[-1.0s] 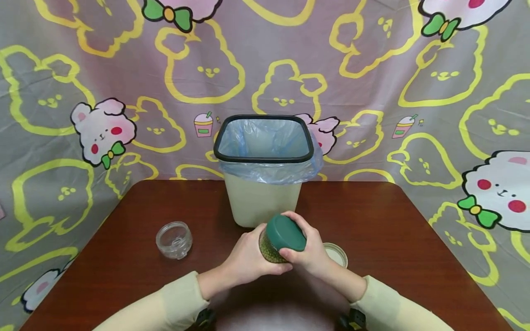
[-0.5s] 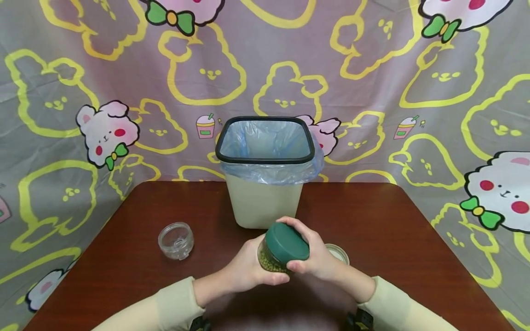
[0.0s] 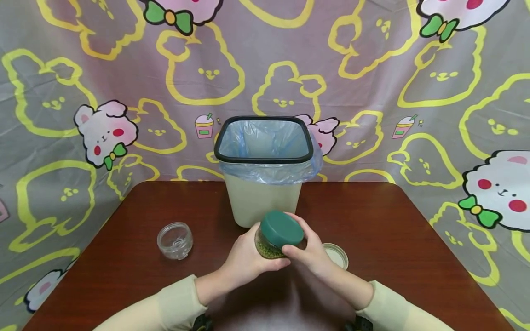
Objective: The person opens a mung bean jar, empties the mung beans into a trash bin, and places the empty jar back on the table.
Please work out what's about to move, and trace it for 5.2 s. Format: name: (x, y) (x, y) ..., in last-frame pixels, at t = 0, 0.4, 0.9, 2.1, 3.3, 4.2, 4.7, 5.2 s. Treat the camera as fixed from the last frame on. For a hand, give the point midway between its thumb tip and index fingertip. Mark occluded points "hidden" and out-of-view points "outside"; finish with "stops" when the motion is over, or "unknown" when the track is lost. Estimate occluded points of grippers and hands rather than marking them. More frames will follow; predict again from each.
clear jar of mung beans: (271, 244) (271, 246) (273, 261) (269, 250) (270, 249) (270, 249) (269, 241) (273, 254)
dark green jar lid: (282, 230) (283, 231) (284, 242) (278, 233) (282, 233) (278, 231) (280, 227) (282, 234)
left hand: (283, 244) (283, 246) (284, 260) (280, 249) (283, 249) (281, 248) (278, 241) (284, 252)

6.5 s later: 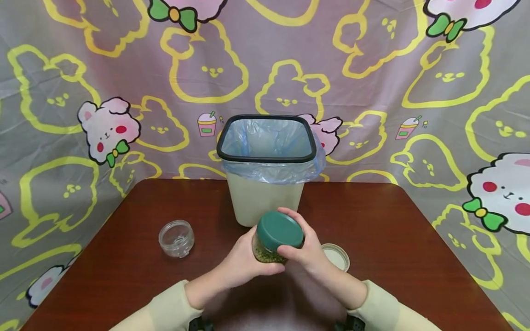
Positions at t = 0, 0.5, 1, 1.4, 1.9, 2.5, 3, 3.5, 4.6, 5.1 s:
dark green jar lid: (280, 231) (280, 228) (283, 226) (284, 232) (284, 236) (281, 237) (276, 223) (279, 228) (314, 214) (327, 212)
left hand: (281, 246) (282, 243) (280, 239) (285, 249) (285, 255) (281, 254) (277, 239) (278, 242) (273, 249) (268, 250)
right hand: (278, 226) (284, 225) (281, 223) (282, 229) (284, 234) (281, 232) (282, 223) (279, 227) (314, 212) (330, 210)

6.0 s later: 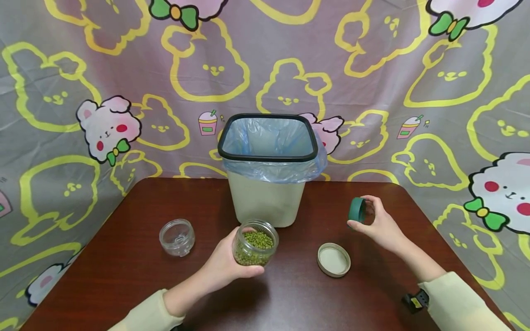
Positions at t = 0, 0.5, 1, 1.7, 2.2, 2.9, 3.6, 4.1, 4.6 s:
clear jar of mung beans: (257, 243) (255, 245) (255, 245) (252, 244) (252, 243) (228, 228) (198, 157) (209, 95) (237, 78)
dark green jar lid: (357, 211) (364, 232) (366, 241) (369, 244) (367, 246) (367, 246) hidden hidden hidden
right hand: (356, 210) (360, 233) (364, 244) (357, 231) (319, 169) (286, 160) (292, 163) stops

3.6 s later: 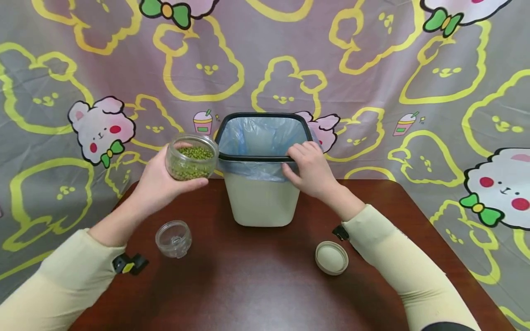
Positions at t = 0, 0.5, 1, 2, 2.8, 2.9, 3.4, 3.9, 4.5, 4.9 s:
clear jar of mung beans: (192, 158) (203, 95) (231, 77) (237, 83) (236, 87) (236, 87) (236, 84) (234, 82) (233, 79) (232, 74)
left hand: (198, 162) (208, 102) (230, 82) (233, 87) (234, 91) (234, 91) (235, 87) (233, 84) (230, 82) (230, 77)

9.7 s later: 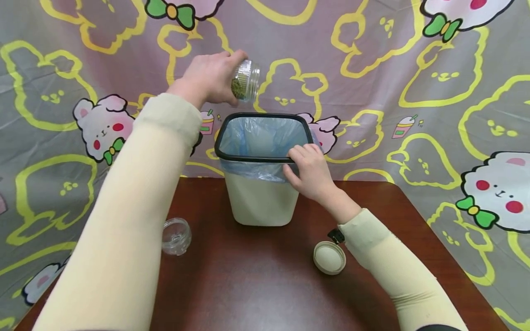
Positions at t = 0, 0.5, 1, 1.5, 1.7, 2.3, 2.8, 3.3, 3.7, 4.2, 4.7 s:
clear jar of mung beans: (245, 81) (247, 86) (248, 88) (245, 88) (245, 83) (244, 85) (242, 86) (243, 87) (243, 86) (245, 81) (244, 92)

